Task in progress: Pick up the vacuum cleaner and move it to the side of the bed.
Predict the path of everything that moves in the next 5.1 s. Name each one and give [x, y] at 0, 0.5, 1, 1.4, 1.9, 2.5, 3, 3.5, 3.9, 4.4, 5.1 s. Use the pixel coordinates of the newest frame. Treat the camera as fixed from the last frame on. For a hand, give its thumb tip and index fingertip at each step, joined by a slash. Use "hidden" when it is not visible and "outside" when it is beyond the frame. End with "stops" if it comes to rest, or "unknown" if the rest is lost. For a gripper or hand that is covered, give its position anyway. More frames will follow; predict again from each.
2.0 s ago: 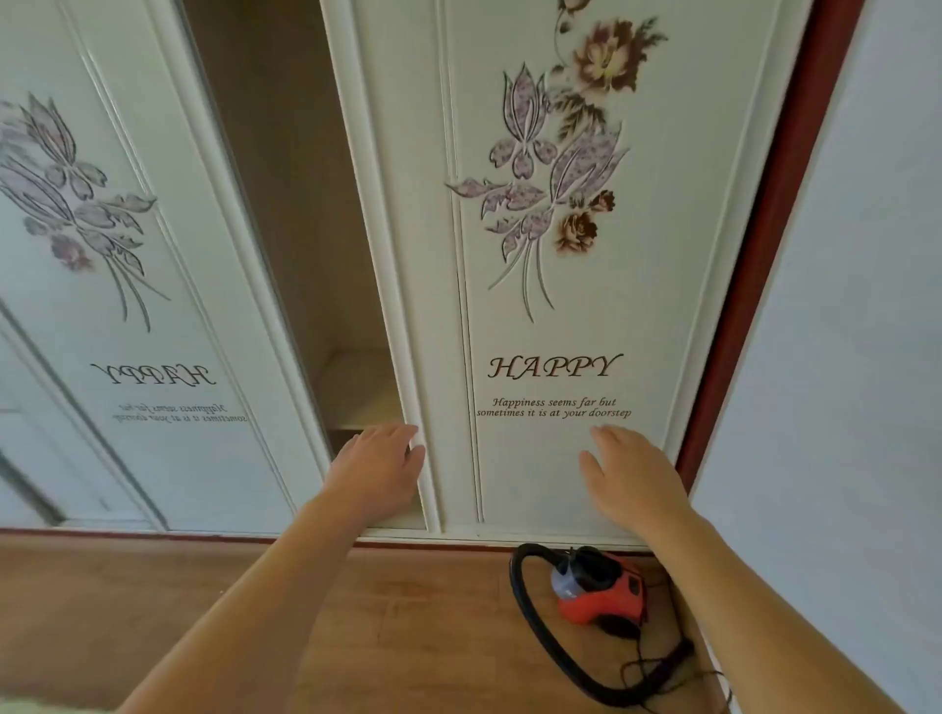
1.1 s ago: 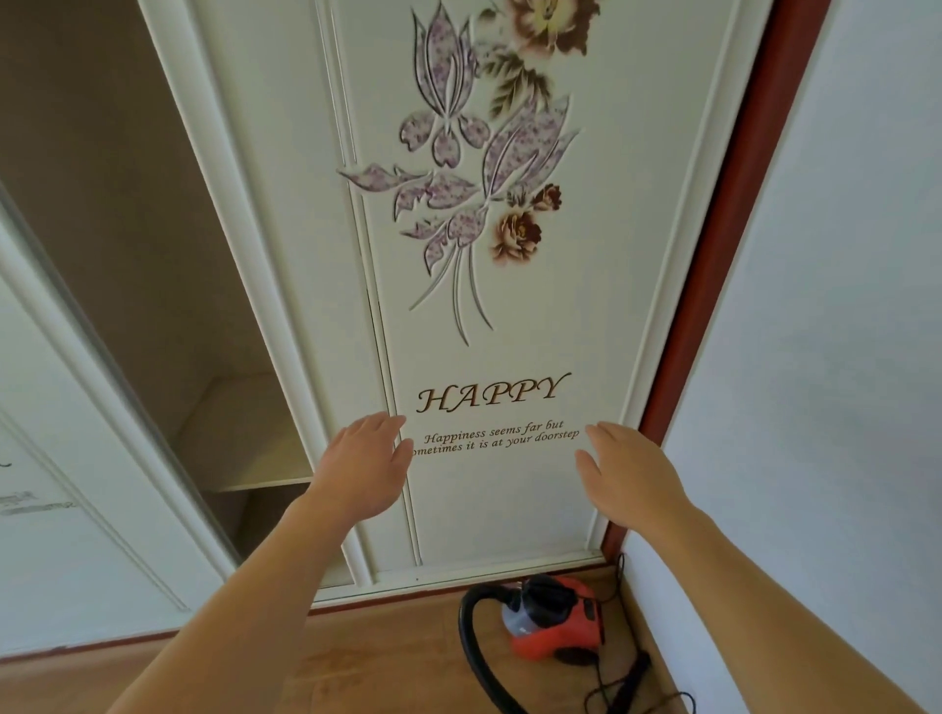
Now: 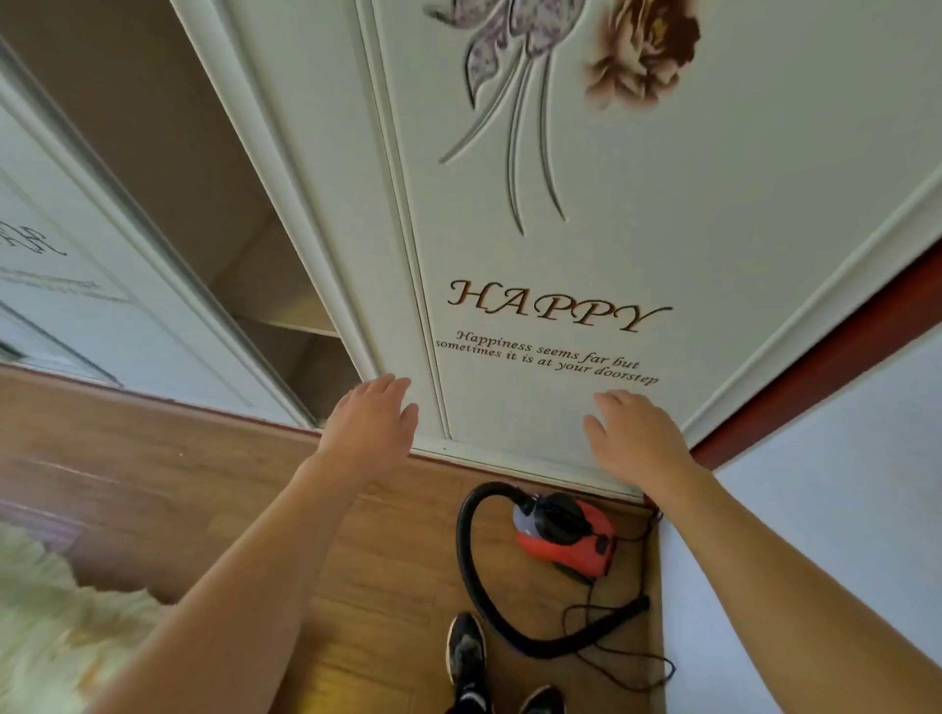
red and black vacuum cleaner: [565, 531] [565, 531] [565, 531] [565, 531] [565, 531] [560, 534] [556, 541] [541, 540] [525, 517] [510, 494] [449, 446]
black power plug with cord: hidden hidden hidden [541, 501] [541, 501] [538, 501] [529, 508] [522, 495] [507, 465] [493, 428] [409, 333]
left hand: [411, 401]/[404, 376] [443, 438]/[441, 429] [471, 493]/[467, 484] [469, 523]/[463, 502] [473, 541]/[453, 512] [475, 546]/[464, 539] [469, 543]/[464, 542] [463, 518]/[458, 521] [446, 486]/[439, 493] [416, 440]/[408, 449] [268, 377]/[248, 384]
right hand: [593, 412]/[601, 403] [578, 445]/[586, 443] [568, 487]/[574, 489] [562, 507]/[568, 501] [554, 509]/[561, 507] [553, 508]/[558, 521] [544, 517]/[547, 529] [534, 507]/[536, 523] [519, 480]/[522, 498] [507, 446]/[507, 463] [429, 366]/[429, 398]

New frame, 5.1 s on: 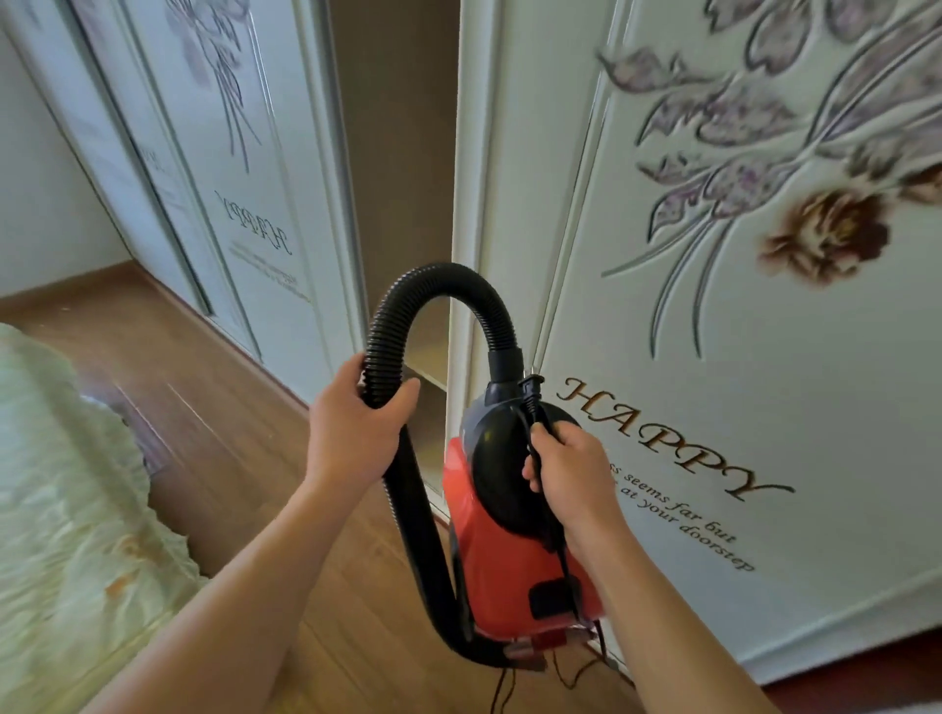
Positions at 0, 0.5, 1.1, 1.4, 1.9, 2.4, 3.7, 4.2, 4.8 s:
red and black vacuum cleaner: [518, 515] [342, 412] [132, 331] [155, 279] [190, 197] [125, 179] outside outside outside
black power plug with cord: [531, 392] [356, 256] [152, 192] [164, 170] [176, 126] [114, 124] outside outside outside
left hand: [414, 379]/[399, 377] [192, 248]/[168, 241] outside [14, 169]/outside [58, 122]/[47, 128] [5, 108]/outside outside outside outside
right hand: [536, 428]/[526, 454] [361, 301]/[340, 324] [163, 229]/[137, 254] [174, 199]/[156, 220] [186, 149]/[182, 170] [127, 140]/[118, 154] outside outside outside

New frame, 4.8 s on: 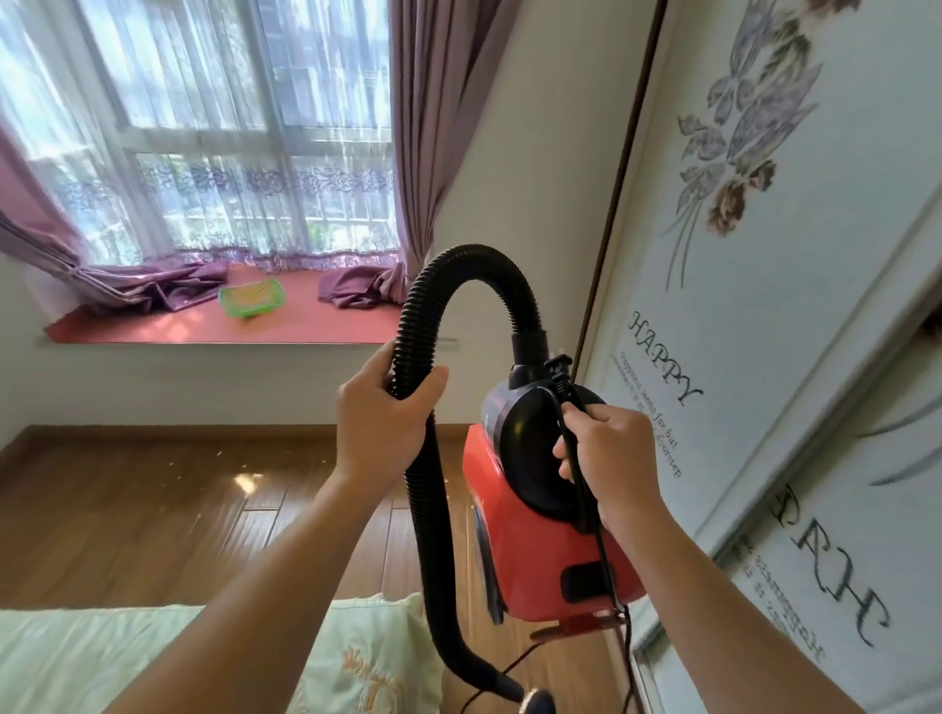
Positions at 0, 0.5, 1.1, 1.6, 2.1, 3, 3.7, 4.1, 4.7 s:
red and black vacuum cleaner: [548, 498] [527, 338] [430, 282] [312, 268] [192, 265] outside outside outside outside
black power plug with cord: [559, 371] [521, 265] [415, 230] [289, 225] [156, 228] outside outside outside outside
left hand: [439, 370]/[427, 380] [440, 271]/[431, 281] [352, 239]/[348, 246] [231, 232]/[229, 238] [94, 240]/[95, 243] outside outside outside outside
right hand: [566, 408]/[551, 430] [530, 290]/[525, 305] [425, 249]/[426, 260] [303, 241]/[304, 249] [173, 244]/[181, 250] outside outside outside outside

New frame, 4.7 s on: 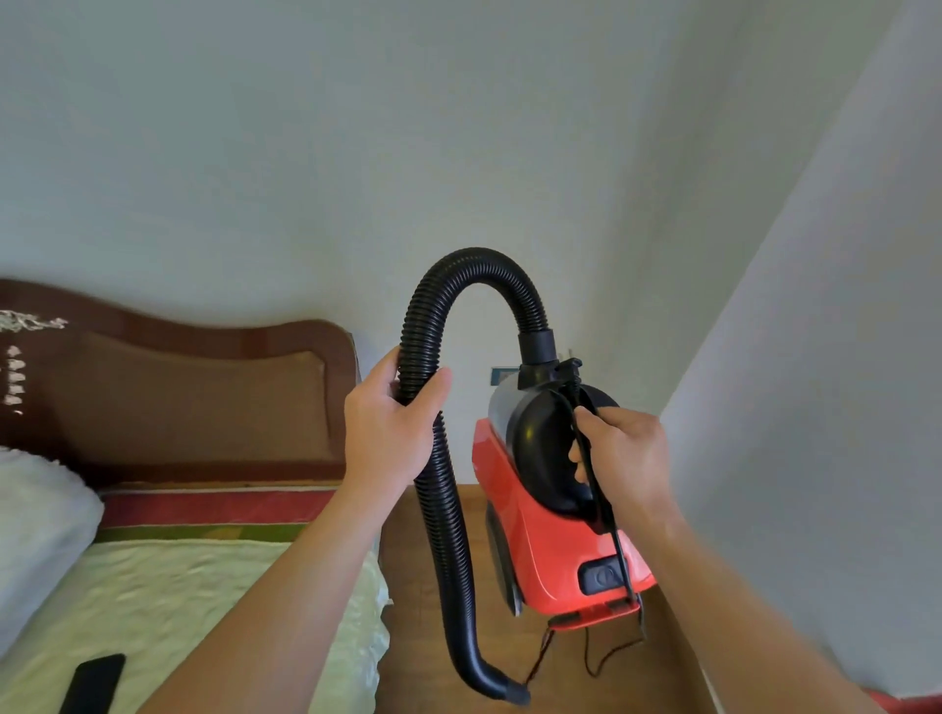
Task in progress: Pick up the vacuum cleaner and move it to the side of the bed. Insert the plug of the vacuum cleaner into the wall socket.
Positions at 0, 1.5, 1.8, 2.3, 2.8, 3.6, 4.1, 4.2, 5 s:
red and black vacuum cleaner: [558, 493] [482, 388] [465, 435] [454, 489] [483, 427] [450, 534] [442, 581] [440, 584] [423, 560]
black power plug with cord: [568, 372] [418, 346] [392, 398] [378, 462] [423, 432] [410, 564] [421, 616] [421, 619] [416, 591]
left hand: [444, 370]/[431, 393] [374, 391]/[386, 410] [346, 461]/[363, 483] [347, 543]/[368, 560] [422, 499]/[439, 509] [427, 635]/[446, 632] [449, 689]/[462, 681] [452, 693]/[468, 684] [454, 642]/[466, 634]
right hand: [583, 414]/[577, 448] [444, 356]/[463, 371] [421, 404]/[445, 419] [405, 461]/[429, 472] [441, 423]/[463, 425] [428, 546]/[443, 541] [429, 601]/[443, 589] [429, 604]/[442, 596] [421, 579]/[429, 569]

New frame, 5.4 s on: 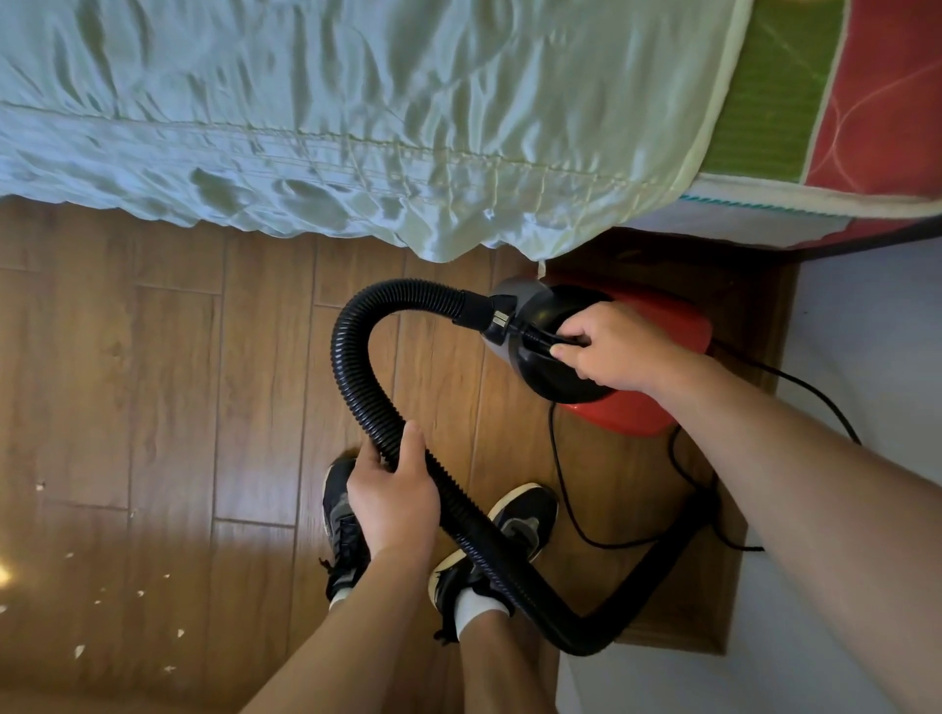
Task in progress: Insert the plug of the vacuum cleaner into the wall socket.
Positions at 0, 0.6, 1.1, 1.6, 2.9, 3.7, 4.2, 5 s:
red and black vacuum cleaner: [595, 350] [546, 344] [548, 343] [549, 341] [547, 349] [690, 412] stops
black power plug with cord: [527, 333] [486, 328] [499, 324] [507, 320] [527, 316] [672, 281] [918, 260] outside
left hand: [410, 422]/[419, 458] [378, 429]/[388, 463] [398, 438]/[403, 467] [411, 440]/[414, 466] [392, 459]/[375, 458] [565, 455]/[532, 352] [800, 416]/[811, 330] [892, 322]/[909, 325]
right hand: [550, 347]/[566, 369] [512, 338]/[514, 359] [528, 334]/[539, 352] [534, 327]/[535, 340] [546, 328]/[552, 316] [685, 303]/[684, 290] [895, 281]/[923, 282] outside

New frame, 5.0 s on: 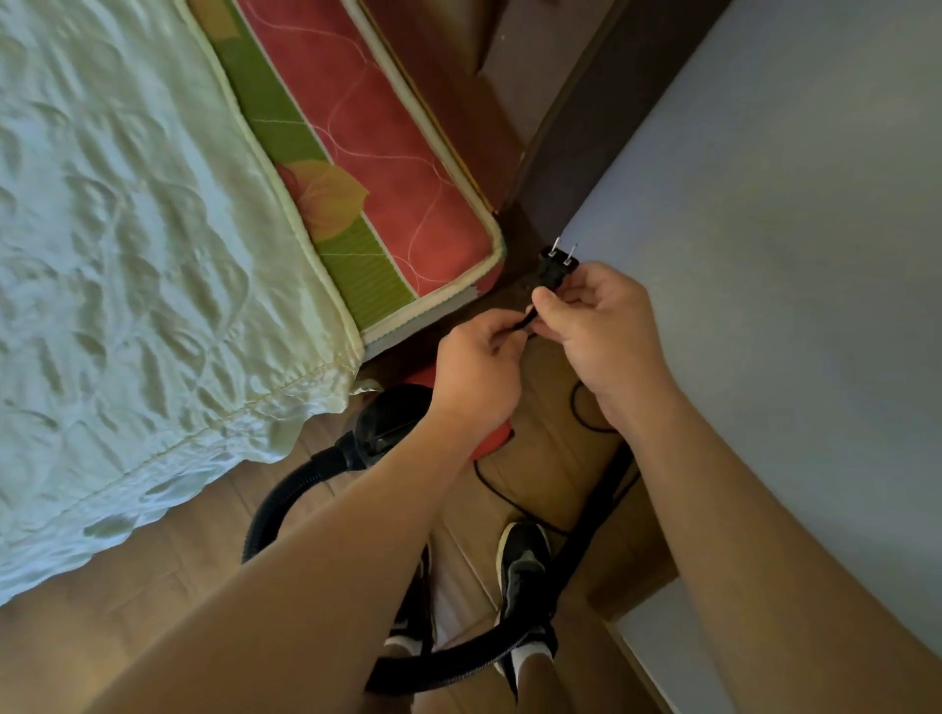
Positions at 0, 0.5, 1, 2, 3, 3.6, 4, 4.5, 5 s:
black power plug with cord: [555, 266] [644, 221] [682, 245] [679, 307] outside outside outside outside outside
left hand: [516, 330]/[530, 322] [559, 294]/[574, 273] [580, 299]/[609, 281] [604, 334]/[624, 319] [793, 359]/[828, 348] [878, 468]/[901, 457] outside outside outside
right hand: [534, 292]/[536, 289] [611, 249]/[612, 248] [643, 270]/[650, 267] [656, 324]/[665, 313] [926, 376]/outside outside outside outside outside

